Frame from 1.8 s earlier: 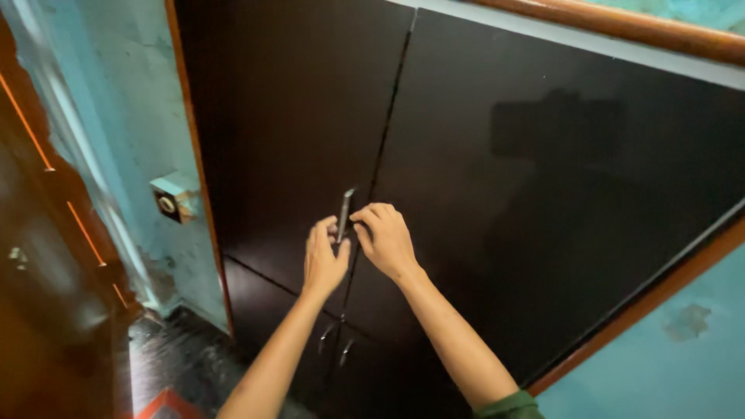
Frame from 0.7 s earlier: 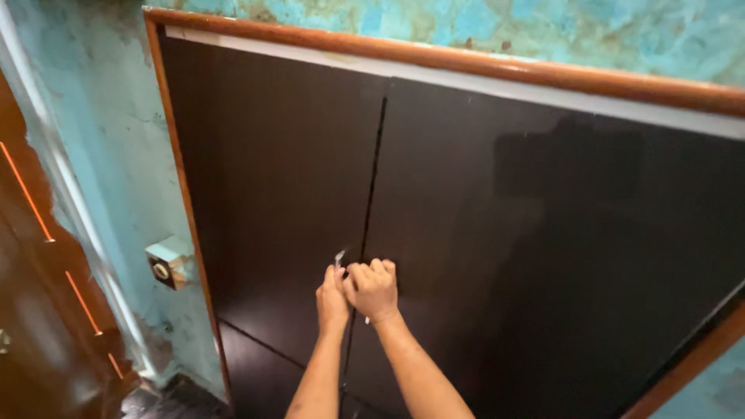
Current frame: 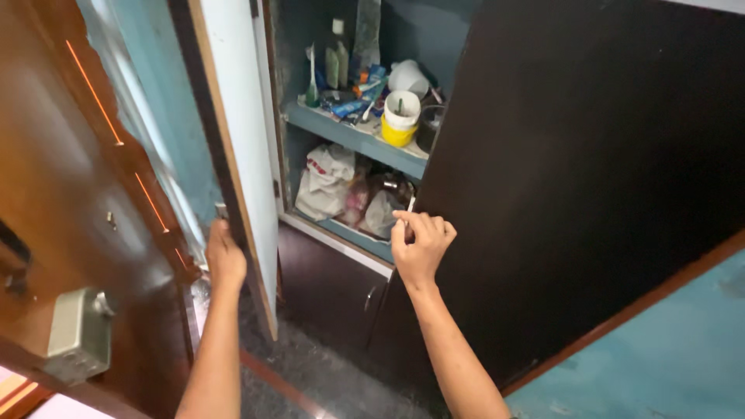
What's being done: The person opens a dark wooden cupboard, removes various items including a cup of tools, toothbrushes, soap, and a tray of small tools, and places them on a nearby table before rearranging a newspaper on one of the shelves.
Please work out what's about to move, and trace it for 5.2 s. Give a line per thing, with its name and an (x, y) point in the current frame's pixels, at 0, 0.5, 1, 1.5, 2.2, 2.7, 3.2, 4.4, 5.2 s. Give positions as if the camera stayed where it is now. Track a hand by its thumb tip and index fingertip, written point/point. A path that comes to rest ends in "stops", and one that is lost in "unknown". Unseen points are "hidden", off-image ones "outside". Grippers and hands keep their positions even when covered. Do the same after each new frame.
dark cupboard door with white inner face: (239, 145) (212, 169) stops
dark cupboard door with white inner face: (559, 180) (550, 188) (590, 206) (688, 343) (688, 343) (688, 343) (688, 343) (688, 343) hidden
black bowl with plastic bags: (432, 126) (432, 126) (432, 126) (432, 126) (432, 126) (451, 118) (458, 121) (504, 155) (511, 174)
left hand: (223, 225)/(227, 220) (334, 264)/(312, 235) (354, 263)/(341, 226) (350, 278)/(338, 240) (401, 264)/(394, 232) (416, 225)/(418, 211) (419, 219)/(420, 201) (416, 217)/(417, 201) (417, 225)/(415, 208)
right hand: (398, 222)/(395, 216) (384, 191)/(425, 184) (423, 232)/(472, 220) (388, 219)/(405, 194) (429, 203)/(438, 172) (431, 204)/(442, 188) (436, 202)/(445, 197) (493, 186)/(500, 178) (404, 177)/(431, 157)

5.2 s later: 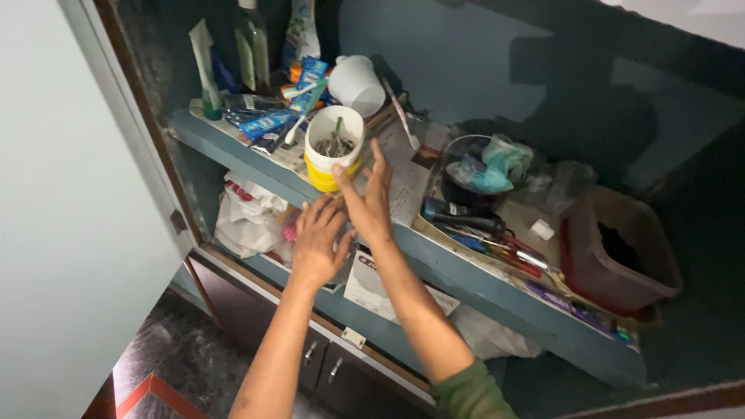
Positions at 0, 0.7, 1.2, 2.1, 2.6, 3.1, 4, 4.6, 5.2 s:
yellow and white cup of tools: (334, 147) (325, 175) outside hidden hidden hidden hidden hidden hidden
left hand: (353, 234)/(351, 212) (307, 186)/(305, 181) (122, 416)/(46, 374) unknown
right hand: (332, 172)/(372, 138) (351, 190)/(356, 163) (158, 416)/(147, 338) unknown

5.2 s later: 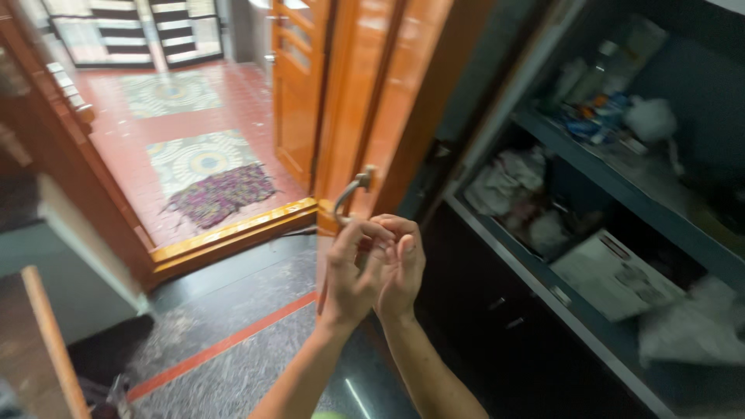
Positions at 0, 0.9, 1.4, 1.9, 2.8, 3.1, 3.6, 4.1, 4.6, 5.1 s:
white cup with toiletries: (651, 119) (651, 119) (651, 119) (616, 104) (618, 145) stops
pink toothbrush: (659, 117) (659, 117) (659, 117) (659, 117) (659, 117) (659, 117) (628, 142) (630, 132) (642, 122) (697, 112)
white and teal toothbrush: hidden (592, 109) (592, 109) (592, 109) (592, 109) (592, 109) (595, 126) (597, 143) (594, 139) (594, 118)
left hand: (380, 239)/(382, 237) (541, 181)/(543, 180) (608, 147)/(609, 145) (600, 143)/(596, 134) (603, 127)/(590, 130) (606, 127)/(590, 134) (605, 137)/(595, 137) (601, 151)/(596, 138) (595, 149)/(587, 133) (590, 125)/(589, 117)
right hand: (413, 242)/(384, 227) (556, 170)/(536, 172) (613, 128)/(604, 128) (611, 120)/(620, 90) (620, 143)/(623, 137) (627, 141)/(632, 140) (619, 157)/(623, 153) (632, 162)/(627, 143) (654, 127)/(649, 125) (699, 109)/(702, 108)

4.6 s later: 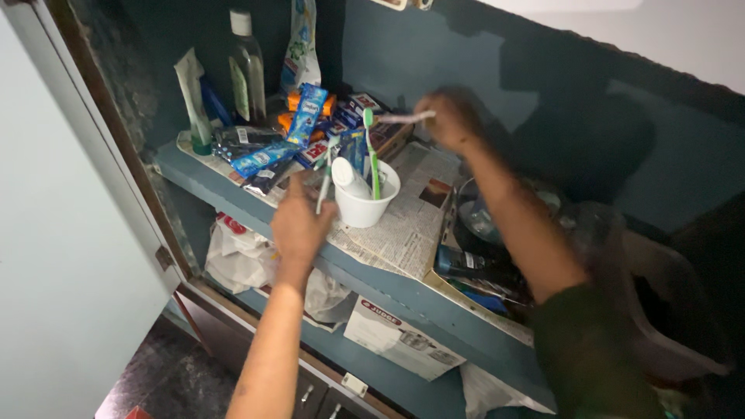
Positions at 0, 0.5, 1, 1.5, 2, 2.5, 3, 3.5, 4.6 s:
white cup with toiletries: (365, 196) (365, 196) (365, 196) (365, 196) (392, 197) (294, 212) outside hidden hidden
pink toothbrush: (405, 118) (436, 140) (393, 169) (407, 140) (407, 140) (289, 129) outside hidden hidden
white and teal toothbrush: (325, 184) (300, 158) (317, 159) (438, 134) (421, 152) (330, 158) outside hidden hidden
left hand: (329, 205)/(309, 177) (291, 179)/(283, 164) (319, 155)/(301, 147) (397, 176)/(389, 178) (419, 222)/(335, 142) (318, 238)/(199, 148) outside unknown
right hand: (424, 121)/(418, 118) (440, 129)/(446, 124) (390, 177)/(393, 147) (452, 91)/(439, 104) (407, 159)/(404, 158) (305, 186)/(293, 143) outside unknown

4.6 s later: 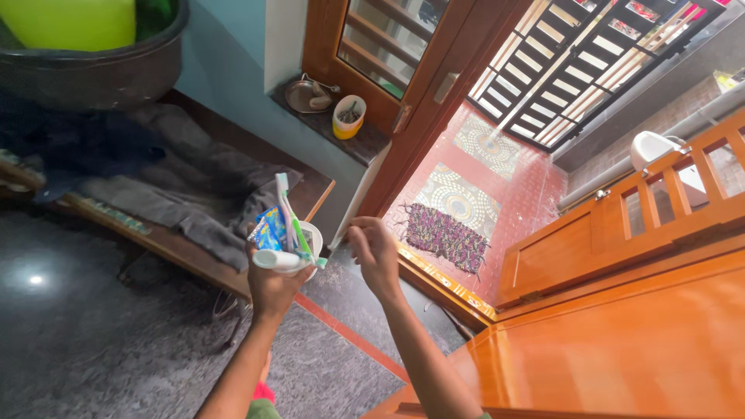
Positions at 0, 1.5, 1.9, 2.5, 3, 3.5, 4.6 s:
white cup with toiletries: (291, 248) (365, 132) (365, 132) (365, 132) (365, 132) hidden hidden
left hand: (318, 264)/(270, 235) (350, 182)/(349, 165) (370, 236)/(371, 225) outside/(424, 405) outside outside outside
right hand: (353, 230)/(354, 224) (359, 180)/(358, 177) (376, 239)/(369, 234) (426, 411)/(414, 400) outside outside outside

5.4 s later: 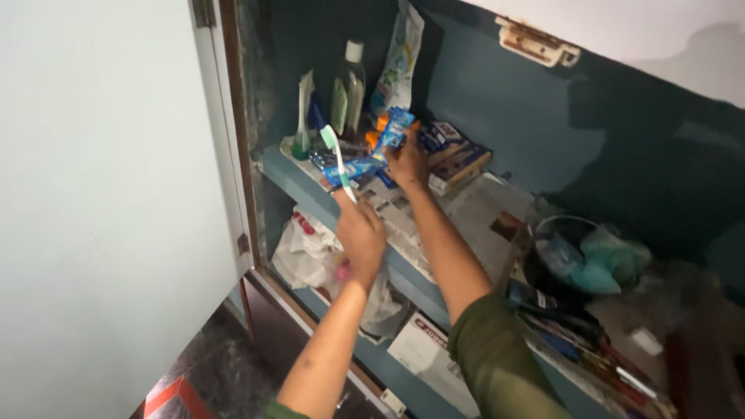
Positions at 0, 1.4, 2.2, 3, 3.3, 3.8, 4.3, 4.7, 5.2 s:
white and teal toothbrush: (340, 164) (349, 170) (346, 167) (345, 165) (353, 174) (332, 162) (3, 360) outside hidden
bunch of blue and silver sachets: (372, 155) (343, 172) (398, 148) (384, 131) (365, 145) (372, 141) (170, 304) outside outside
left hand: (361, 202)/(347, 188) (371, 208)/(363, 197) (367, 204)/(361, 196) (366, 201)/(357, 195) (373, 212)/(363, 201) (357, 201)/(351, 195) (72, 361)/(93, 352) outside unknown
right hand: (384, 146)/(400, 125) (353, 182)/(342, 138) (386, 144)/(404, 117) (373, 135)/(385, 120) (349, 163)/(375, 141) (363, 153)/(371, 134) (150, 348)/(148, 299) outside unknown

